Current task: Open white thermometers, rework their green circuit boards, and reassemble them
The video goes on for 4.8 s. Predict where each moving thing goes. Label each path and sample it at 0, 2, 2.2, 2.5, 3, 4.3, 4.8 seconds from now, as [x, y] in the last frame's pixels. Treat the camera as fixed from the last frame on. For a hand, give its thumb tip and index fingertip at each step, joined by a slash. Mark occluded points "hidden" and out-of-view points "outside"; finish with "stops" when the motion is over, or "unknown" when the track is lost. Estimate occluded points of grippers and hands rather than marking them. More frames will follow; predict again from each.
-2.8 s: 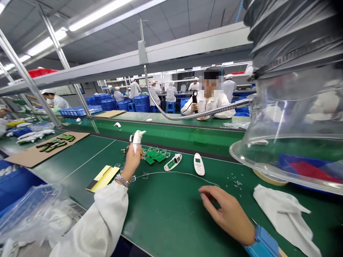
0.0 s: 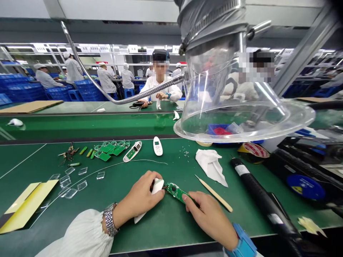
white thermometer body shell: [150, 198] [150, 209] [150, 209] [151, 208] [152, 207] stops
black soldering iron: hidden hidden hidden hidden [235, 202] [199, 208] [200, 208]
left hand: [161, 190]/[163, 184] [161, 184]/[162, 189] [161, 183]/[163, 188] [162, 183]/[163, 188] stops

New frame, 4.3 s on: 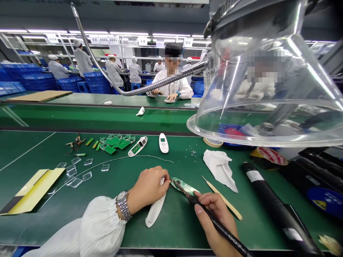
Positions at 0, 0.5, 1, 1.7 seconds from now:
white thermometer body shell: [156, 204] [157, 204] [157, 204] [155, 196]
black soldering iron: [206, 213] [207, 213] [207, 214] [213, 209]
left hand: [167, 179]/[168, 184] [168, 179]/[168, 183] [168, 179]/[168, 183] [163, 174]/[163, 174]
right hand: [197, 204]/[202, 207] [198, 205]/[201, 207] [196, 203]/[200, 207] [198, 198]/[195, 192]

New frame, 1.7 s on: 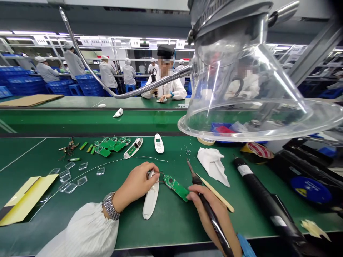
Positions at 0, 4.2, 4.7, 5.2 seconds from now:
white thermometer body shell: [151, 196] [154, 176] [155, 192] [166, 218]
black electric screwdriver: [265, 200] [260, 198] [259, 205] hidden
left hand: [158, 174]/[159, 174] [161, 186]/[164, 169] [160, 205]/[164, 186] [163, 232]/[167, 217]
right hand: [192, 195]/[189, 189] [268, 197]/[244, 186] unknown

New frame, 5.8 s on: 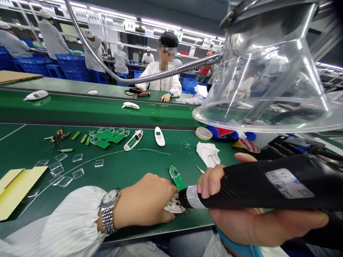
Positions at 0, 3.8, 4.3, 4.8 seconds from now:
white thermometer body shell: [174, 206] [147, 198] [147, 198] [154, 194]
left hand: [173, 216]/[173, 203] [202, 214]/[202, 218] [189, 161]/[185, 162] [168, 213]/[164, 187]

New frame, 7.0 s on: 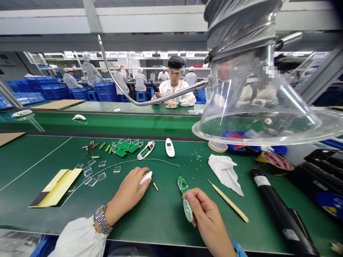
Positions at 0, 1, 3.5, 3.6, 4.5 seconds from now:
white thermometer body shell: [144, 180] [139, 187] stops
white cone-shaped probe cap: [188, 210] hidden hidden hidden outside

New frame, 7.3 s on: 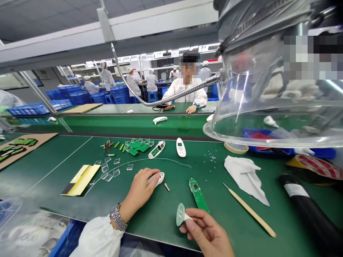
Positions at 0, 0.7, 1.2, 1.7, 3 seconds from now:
white thermometer body shell: [155, 181] [154, 182] [155, 201] [158, 201] [164, 207]
white cone-shaped probe cap: hidden [180, 207] [173, 198] [176, 203] [181, 209]
left hand: [160, 175]/[162, 173] [156, 174]/[154, 177] [152, 183]/[151, 184] [155, 182]/[154, 183] [162, 193]/[161, 194]

